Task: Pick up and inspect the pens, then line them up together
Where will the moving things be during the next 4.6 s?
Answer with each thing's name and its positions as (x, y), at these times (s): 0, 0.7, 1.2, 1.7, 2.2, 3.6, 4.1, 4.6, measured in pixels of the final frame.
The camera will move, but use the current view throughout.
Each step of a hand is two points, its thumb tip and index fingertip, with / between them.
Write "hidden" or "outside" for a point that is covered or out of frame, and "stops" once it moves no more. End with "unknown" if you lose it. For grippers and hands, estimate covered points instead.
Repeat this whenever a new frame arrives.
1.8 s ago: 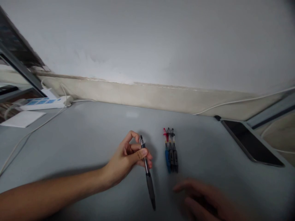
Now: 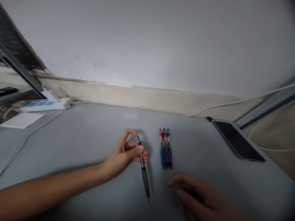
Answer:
black gel pen with gray grip: (143, 169) (153, 148) (152, 150) (153, 150) (148, 148) (147, 146) (159, 153) (159, 153)
pen with blue grip and red top: (162, 149) (162, 149) (162, 149) (162, 149) (162, 149) (162, 149) (162, 149) (174, 161)
left hand: (146, 146)/(136, 138) (157, 128)/(146, 120) (158, 131)/(147, 123) (155, 128)/(147, 122) (144, 117)/(144, 134) (148, 125)/(153, 130) (150, 128)/(152, 130) (149, 161)/(153, 146)
right hand: (175, 188)/(168, 188) (176, 176)/(164, 170) (175, 170)/(163, 166) (177, 169)/(167, 166) (179, 172)/(170, 167) (173, 171)/(161, 167) (172, 179)/(161, 173) (192, 178)/(185, 184)

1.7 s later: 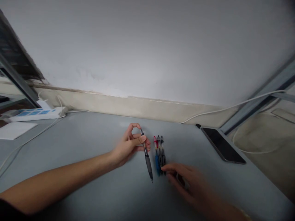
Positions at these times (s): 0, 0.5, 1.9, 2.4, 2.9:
black gel pen with gray grip: (147, 156) (143, 153) (142, 153) (153, 158) (153, 158)
pen with blue grip and red top: (157, 155) (157, 155) (157, 155) (156, 155) (166, 166)
left hand: (149, 135)/(142, 130) (140, 125)/(139, 141) (143, 132)/(147, 137) (144, 135)/(146, 137) (144, 167)/(148, 153)
right hand: (170, 174)/(161, 172) (171, 176)/(164, 172) (167, 176)/(156, 173) (165, 183)/(156, 179) (182, 180)/(175, 185)

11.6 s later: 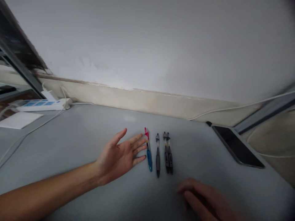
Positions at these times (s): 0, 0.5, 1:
left hand: (128, 129)/(148, 134) (147, 168)/(156, 151) (144, 176)/(159, 162)
right hand: (174, 181)/(171, 185) (173, 170)/(161, 164) (171, 176)/(164, 175)

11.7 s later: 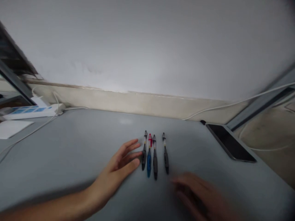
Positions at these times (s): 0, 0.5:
left hand: (139, 156)/(137, 142) (139, 184)/(145, 171)
right hand: (181, 190)/(169, 184) (186, 181)/(168, 176)

